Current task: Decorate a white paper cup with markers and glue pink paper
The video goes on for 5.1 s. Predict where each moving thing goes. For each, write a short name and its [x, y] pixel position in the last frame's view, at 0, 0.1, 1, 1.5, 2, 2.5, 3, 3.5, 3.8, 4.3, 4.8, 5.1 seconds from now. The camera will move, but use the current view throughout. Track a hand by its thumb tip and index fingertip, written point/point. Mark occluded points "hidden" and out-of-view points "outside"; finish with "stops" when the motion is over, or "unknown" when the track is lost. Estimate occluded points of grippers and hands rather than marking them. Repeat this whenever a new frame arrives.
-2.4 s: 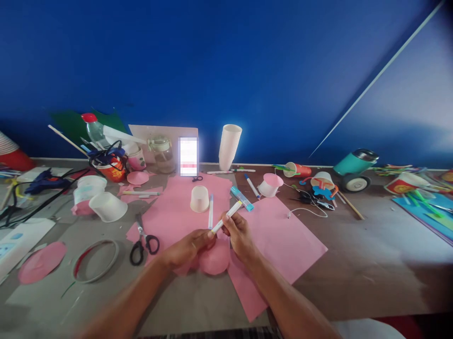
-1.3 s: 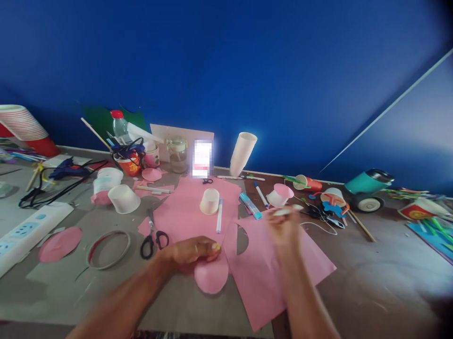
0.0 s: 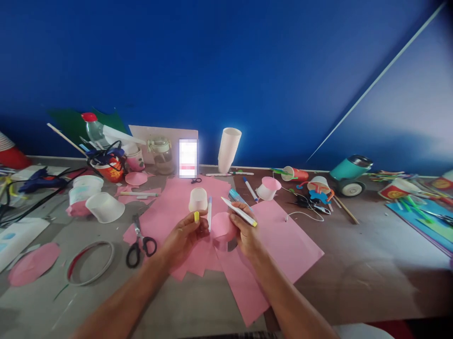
white marker with yellow end: [240, 213] [238, 214] [237, 217] [234, 229] [228, 240] [226, 242] [226, 242] [225, 241] [225, 242] [226, 242] stops
paper cup with pink paper circle: [224, 230] [222, 232] [216, 234] [207, 222] stops
left hand: [202, 221]/[207, 213] [202, 221]/[208, 213] [213, 231]/[205, 235] [205, 221]/[201, 222] [205, 225]/[205, 225] [207, 225]/[206, 226] [207, 226]/[208, 225] [208, 226]/[210, 226] [207, 227]/[209, 226] [206, 226]/[208, 224] stops
right hand: [230, 214]/[234, 207] [229, 215]/[233, 207] [230, 216]/[230, 208] [235, 230]/[224, 217] [223, 238]/[216, 226] [220, 239]/[214, 229] [220, 239]/[213, 231] [219, 239]/[213, 230] [219, 240]/[211, 231] [220, 240]/[212, 232] stops

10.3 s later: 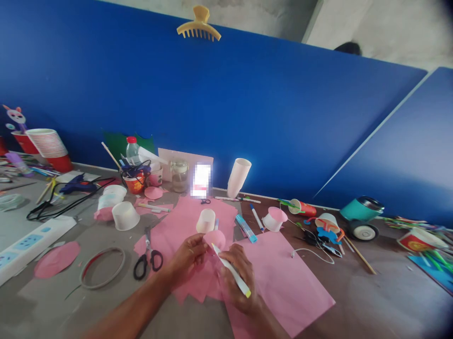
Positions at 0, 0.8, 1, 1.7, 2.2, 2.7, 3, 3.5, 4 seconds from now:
white marker with yellow end: [232, 271] [229, 269] [228, 269] [233, 267] [234, 265] [248, 254] [246, 246] [243, 248] [239, 250]
left hand: [212, 245]/[211, 247] [213, 246]/[211, 249] [213, 245]/[210, 249] [211, 244]/[211, 246] [211, 244]/[210, 246] [212, 245]/[210, 247] [212, 246]/[209, 249] [212, 247]/[211, 248] [215, 250]/[219, 241]
right hand: [226, 267]/[219, 260] [223, 265]/[216, 258] [222, 265]/[215, 257] [227, 262]/[221, 255] [227, 259]/[221, 252] [241, 251]/[236, 236] [239, 239]/[237, 229] [229, 246]/[229, 232] [232, 246]/[229, 234]

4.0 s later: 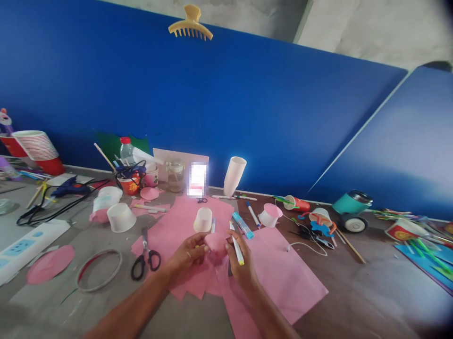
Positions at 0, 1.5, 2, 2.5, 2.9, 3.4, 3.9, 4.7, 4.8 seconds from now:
white marker with yellow end: [236, 247] [238, 255] [233, 260] [232, 260] [232, 260] [233, 260] [232, 260] stops
left hand: [213, 247]/[216, 238] [212, 245]/[206, 251] [213, 245]/[208, 250] [213, 245]/[205, 252] [213, 246]/[206, 252] [212, 245]/[205, 252] [212, 246]/[211, 249] stops
right hand: [229, 243]/[226, 231] [236, 257]/[228, 239] [228, 257]/[219, 249] [228, 256]/[219, 249] [227, 256]/[218, 249] [227, 256]/[220, 248] [227, 257]/[219, 248] stops

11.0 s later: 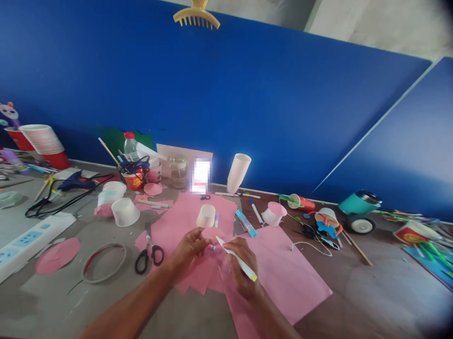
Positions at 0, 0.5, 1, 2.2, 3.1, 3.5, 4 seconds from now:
white marker with yellow end: [237, 259] [235, 258] [234, 260] [243, 241] [239, 248] stops
paper cup with pink paper circle: [212, 239] [212, 239] [212, 239] [218, 241] [218, 246] stops
left hand: [213, 240]/[206, 242] [213, 240]/[206, 242] [212, 239]/[205, 242] [215, 245]/[215, 242] [218, 245]/[217, 241] [220, 248]/[215, 248] [221, 248]/[214, 251]
right hand: [231, 255]/[223, 250] [229, 253]/[221, 248] [227, 254]/[218, 251] [232, 238]/[231, 229] [233, 242]/[229, 232] stops

